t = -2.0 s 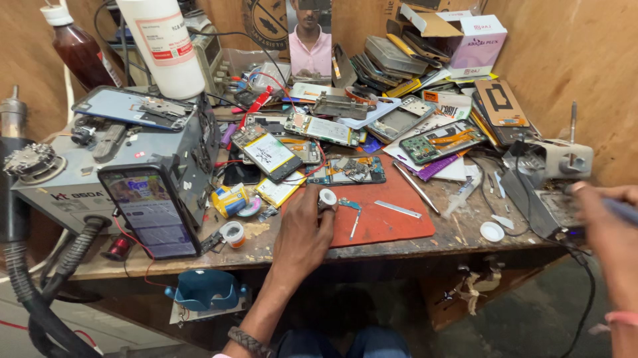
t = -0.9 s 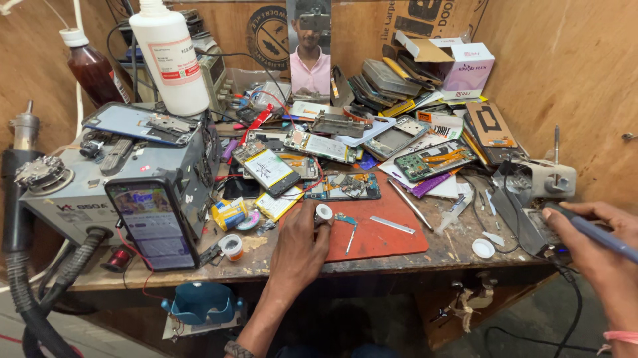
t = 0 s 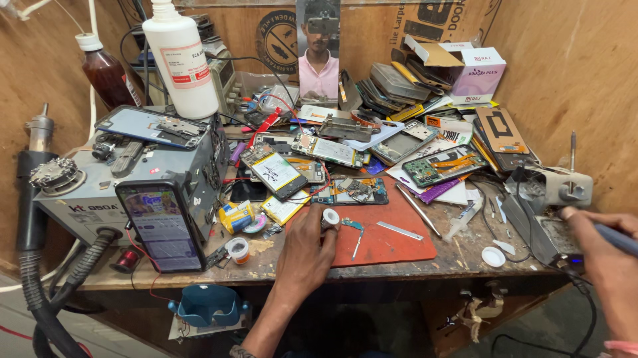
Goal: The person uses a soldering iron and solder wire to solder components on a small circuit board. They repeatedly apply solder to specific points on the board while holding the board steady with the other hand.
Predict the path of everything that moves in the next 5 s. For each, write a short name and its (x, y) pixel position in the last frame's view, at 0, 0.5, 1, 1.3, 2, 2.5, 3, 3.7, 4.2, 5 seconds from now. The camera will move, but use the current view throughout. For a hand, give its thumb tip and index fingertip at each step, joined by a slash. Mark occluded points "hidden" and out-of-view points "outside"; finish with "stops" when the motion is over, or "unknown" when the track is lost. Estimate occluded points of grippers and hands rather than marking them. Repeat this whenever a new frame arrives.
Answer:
blue-gray soldering iron: (614, 237) (600, 240) (616, 240) (598, 240) (602, 271) (418, 233) (421, 238) (418, 234) (408, 239) (422, 237)
left hand: (334, 225)/(327, 218) (335, 222)/(326, 219) (336, 224)/(328, 218) (335, 224)/(326, 218) (333, 223)/(329, 214) (330, 224)/(327, 212) (332, 219)/(325, 208) (335, 220)/(329, 206) (348, 227)/(343, 209) (338, 220)/(329, 205)
right hand: (566, 216)/(576, 225) (561, 220)/(572, 218) (570, 214)/(575, 217) (559, 217)/(568, 219) (573, 229)/(573, 221) (372, 213)/(370, 206) (371, 221)/(374, 223) (372, 215)/(370, 207) (358, 230)/(362, 203) (386, 210)/(374, 202)

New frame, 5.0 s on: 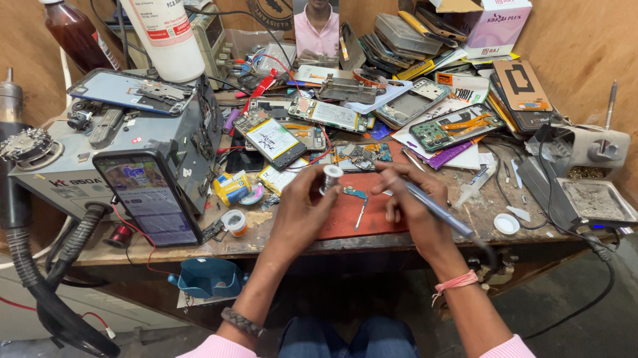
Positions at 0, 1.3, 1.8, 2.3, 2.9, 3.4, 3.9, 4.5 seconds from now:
right hand: (392, 176)/(379, 168) (373, 193)/(376, 193) stops

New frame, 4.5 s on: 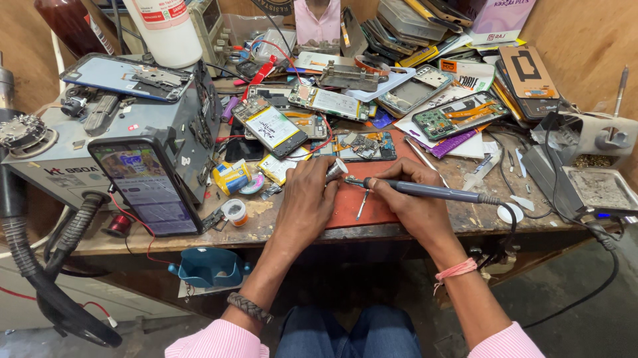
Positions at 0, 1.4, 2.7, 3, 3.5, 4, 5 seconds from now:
blue-gray soldering iron: (433, 192) (431, 190) (432, 191) (434, 191) (434, 191) (432, 191) (454, 196)
right hand: (373, 181)/(377, 183) (374, 179)/(378, 182) (375, 180)/(379, 185) (373, 180)/(379, 185) (375, 180)/(379, 184) (374, 181)/(378, 183) (396, 174)/(402, 184)

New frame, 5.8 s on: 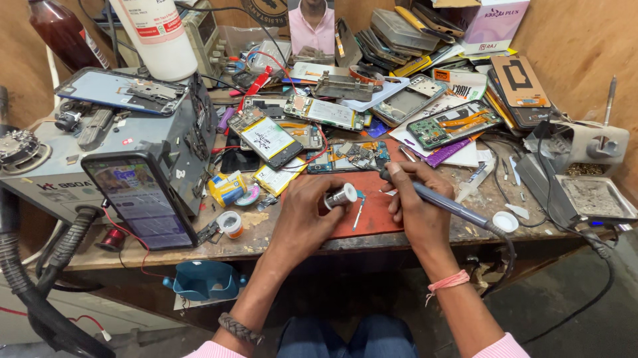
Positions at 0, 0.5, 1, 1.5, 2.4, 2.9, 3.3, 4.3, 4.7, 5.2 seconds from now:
blue-gray soldering iron: (443, 203) (428, 203) (413, 206) (397, 207) (434, 206) (437, 210) (436, 207) (419, 204) (419, 206) (432, 204)
white spool of solder wire: (341, 196) (335, 192) (331, 196) (311, 178) (324, 188) (332, 193) (328, 189) (341, 190) (347, 192) (337, 183)
left hand: (346, 205)/(342, 186) (345, 200)/(336, 180) (335, 202)/(332, 185) (327, 181)/(314, 173) (334, 209)/(324, 186) (344, 213)/(336, 190) (337, 208)/(328, 184) (352, 200)/(342, 182) (352, 202)/(350, 178) (346, 192)/(336, 179)
right hand: (394, 168)/(388, 170) (375, 174)/(373, 167) (368, 176)/(365, 165) (354, 193)/(353, 171) (397, 170)/(400, 169) (386, 181)/(386, 181) (390, 179)/(390, 171) (364, 197)/(368, 170) (363, 201)/(364, 175) (382, 186)/(385, 167)

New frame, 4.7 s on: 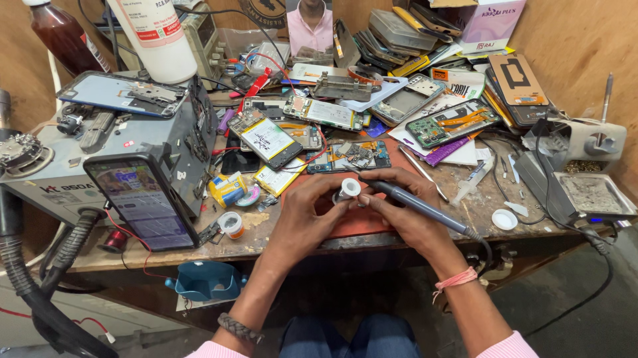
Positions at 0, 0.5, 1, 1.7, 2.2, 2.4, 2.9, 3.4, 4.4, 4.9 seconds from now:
blue-gray soldering iron: (419, 205) (431, 203) (448, 201) (456, 179) (452, 190) stops
white spool of solder wire: (346, 191) (336, 182) (340, 181) (340, 184) (336, 183) (341, 192) stops
left hand: (351, 201)/(349, 177) (345, 192)/(336, 178) (342, 192)/(343, 166) (343, 196)/(339, 177) (342, 194)/(335, 173) (345, 202)/(342, 184) stops
right hand: (362, 200)/(363, 174) (381, 185)/(384, 166) (408, 171)/(409, 162) (408, 169)/(404, 174) (393, 181)/(398, 187) (393, 190)/(398, 198) (390, 191)/(397, 199) stops

